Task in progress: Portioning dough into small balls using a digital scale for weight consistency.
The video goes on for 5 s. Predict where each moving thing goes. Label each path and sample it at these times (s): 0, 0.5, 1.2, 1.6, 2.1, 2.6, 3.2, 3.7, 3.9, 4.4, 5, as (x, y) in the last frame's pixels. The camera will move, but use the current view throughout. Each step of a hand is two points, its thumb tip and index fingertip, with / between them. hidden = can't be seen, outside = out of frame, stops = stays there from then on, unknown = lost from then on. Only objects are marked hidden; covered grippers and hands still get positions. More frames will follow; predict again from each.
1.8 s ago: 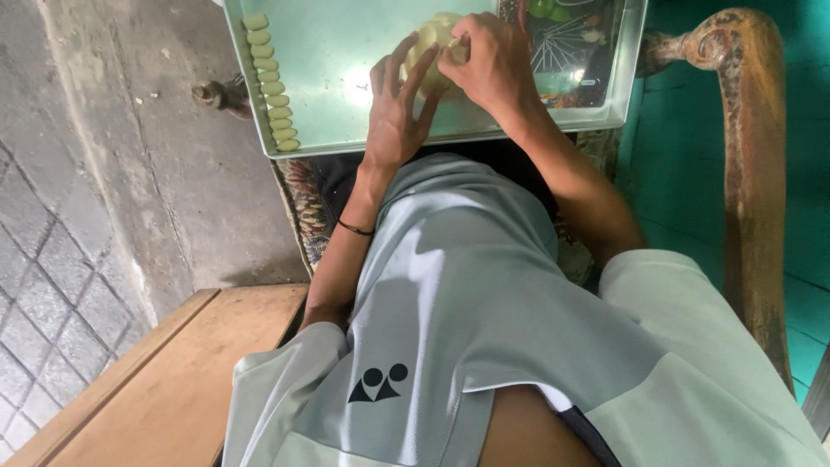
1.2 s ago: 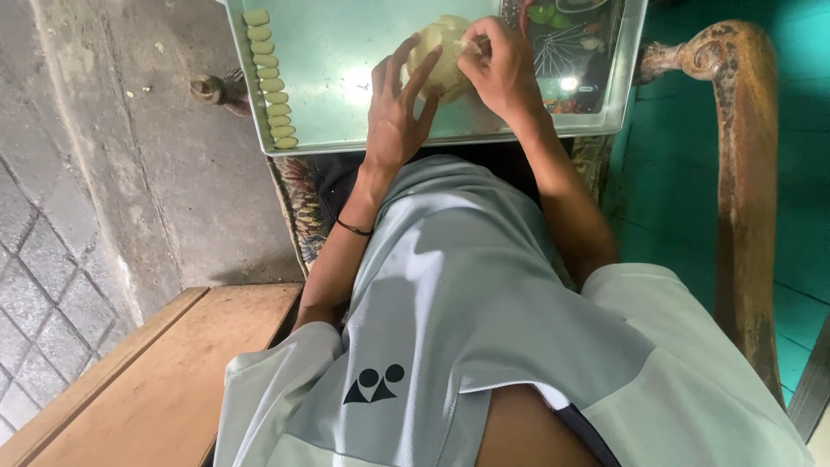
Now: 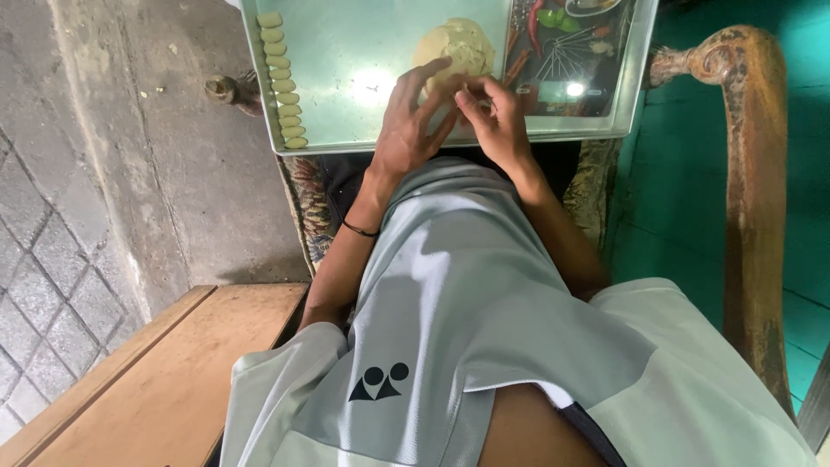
small pale dough piece: (464, 88) (566, 37) (565, 56) stops
left hand: (458, 108)/(459, 77) (450, 98)/(450, 65) (445, 92)/(421, 50) (444, 90)/(421, 50) (442, 89)/(421, 49) stops
right hand: (460, 97)/(455, 92) (557, 35)/(572, 14) (433, 57)/(441, 35) (436, 43)/(452, 50) (513, 36)/(517, 23) (565, 51)/(565, 48) (510, 65)/(509, 50) (459, 67)/(473, 60) (461, 63)/(473, 67) (480, 67)/(484, 59) (566, 51)/(570, 49)

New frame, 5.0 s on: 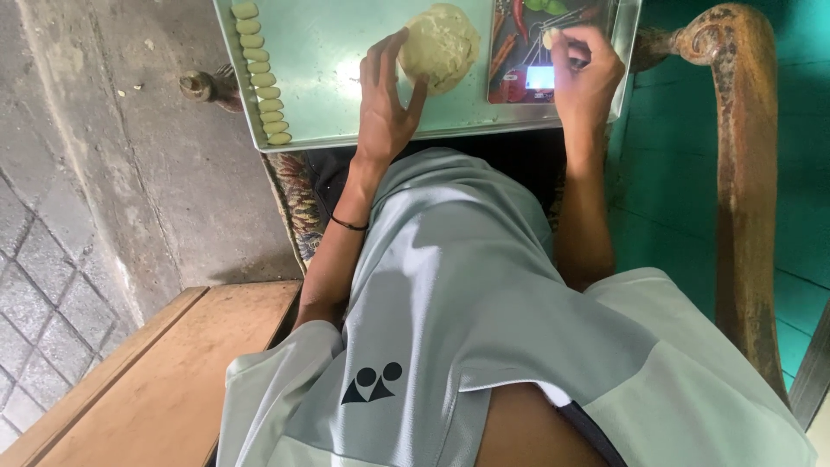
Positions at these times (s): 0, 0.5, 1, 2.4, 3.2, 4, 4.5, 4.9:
small pale dough piece: (551, 39) (543, 49) (441, 87) (432, 95) (426, 106) (429, 101) (429, 102) (440, 118)
left hand: (425, 75)/(406, 36) (425, 78)/(408, 33) (443, 101)/(443, 78) (433, 94)/(440, 86) (428, 102)/(429, 96) (438, 106)/(434, 90) (436, 106)/(434, 98) (436, 111)/(437, 81)
right hand: (556, 36)/(561, 34) (533, 50)/(544, 32) (446, 84)/(447, 75) (438, 94)/(434, 71) (434, 96)/(427, 99) (432, 98)/(413, 94) (435, 92)/(428, 114) (432, 115)/(418, 96)

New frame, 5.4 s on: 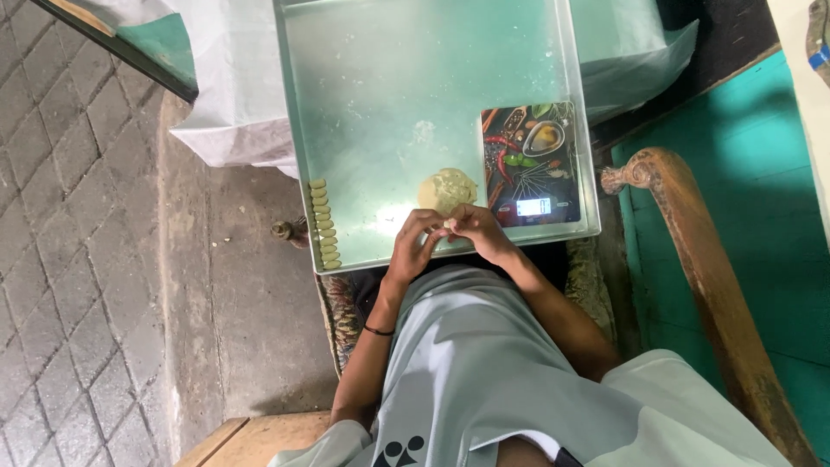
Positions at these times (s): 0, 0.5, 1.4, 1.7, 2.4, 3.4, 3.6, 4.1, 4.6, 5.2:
right hand: (448, 224)/(451, 227) (443, 230)/(445, 230) (451, 233)/(446, 246) (448, 235)/(448, 250) (453, 223)/(455, 235) (456, 228)/(448, 238) (455, 225)/(441, 229) (454, 233)/(434, 225) (455, 225)/(453, 250) (454, 224)/(456, 250)

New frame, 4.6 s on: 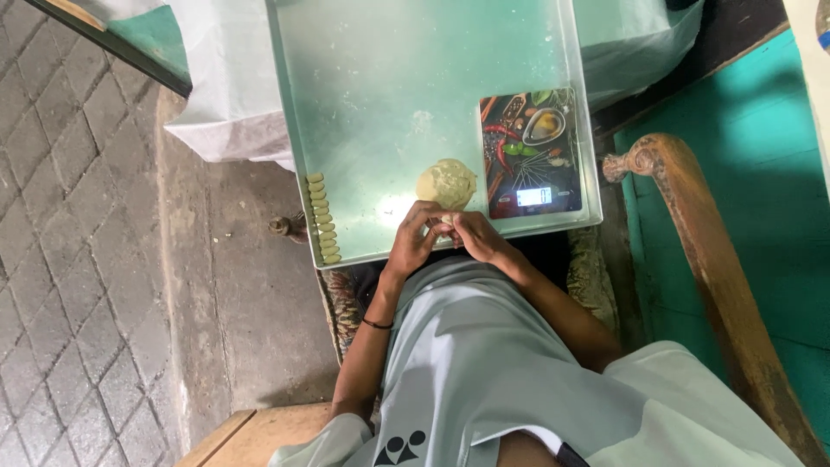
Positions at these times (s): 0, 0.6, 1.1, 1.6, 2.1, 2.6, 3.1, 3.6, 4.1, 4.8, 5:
left hand: (449, 223)/(450, 207) (449, 225)/(450, 210) (443, 220)/(448, 206) (444, 220)/(450, 211) (452, 226)/(454, 208) (451, 228)/(451, 211) (447, 229)/(440, 220) (444, 229)/(442, 224) (450, 238)/(448, 209) stops
right hand: (453, 213)/(451, 238) (452, 211)/(454, 238) (448, 216)/(450, 238) (445, 226)/(437, 225) (453, 215)/(465, 238) (450, 217)/(444, 229) (447, 218)/(450, 238) (446, 223)/(452, 242) (447, 233)/(443, 245) (445, 222)/(460, 236) (445, 216)/(458, 234)

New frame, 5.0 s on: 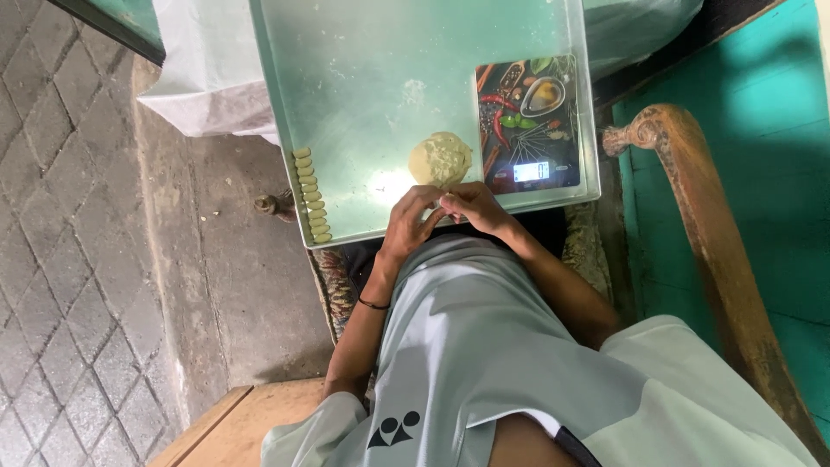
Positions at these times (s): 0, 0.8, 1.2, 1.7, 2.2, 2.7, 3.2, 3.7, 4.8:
left hand: (451, 208)/(447, 189) (444, 201)/(450, 179) (431, 196)/(448, 175) (434, 190)/(443, 173) (439, 200)/(445, 188) stops
right hand: (440, 196)/(454, 214) (443, 191)/(441, 205) (441, 190)/(440, 205) (445, 182)/(454, 209) (442, 194)/(439, 208) (447, 190)/(445, 212) (432, 201)/(449, 216) (433, 201)/(449, 218) (442, 195)/(436, 202)

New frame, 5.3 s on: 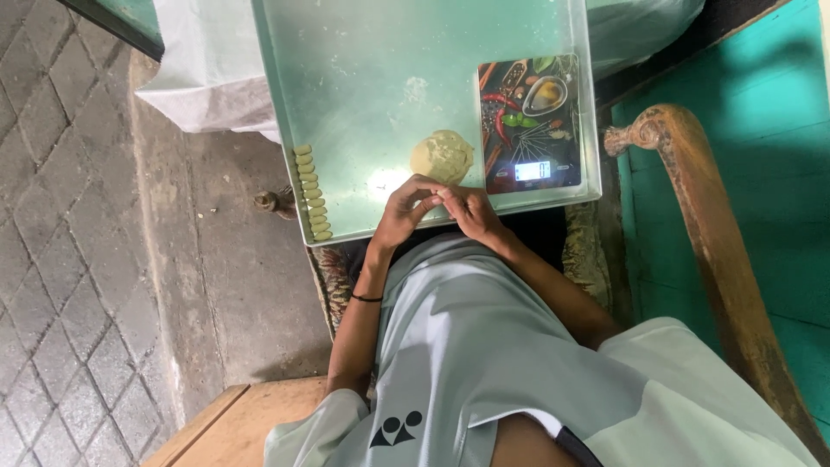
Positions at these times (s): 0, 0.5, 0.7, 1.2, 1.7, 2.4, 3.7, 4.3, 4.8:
left hand: (445, 200)/(448, 184) (442, 205)/(447, 194) (442, 197)/(445, 186) (444, 198)/(443, 187) (441, 198)/(438, 188) (445, 196)/(439, 184) (452, 200)/(442, 185) (446, 198)/(435, 186) (435, 195)/(431, 190)
right hand: (445, 186)/(447, 211) (441, 195)/(446, 211) (442, 189)/(447, 189) (445, 192)/(441, 184) (444, 193)/(444, 189) (446, 181)/(443, 178) (439, 181)/(441, 186) (441, 184)/(443, 189) (438, 192)/(443, 197)

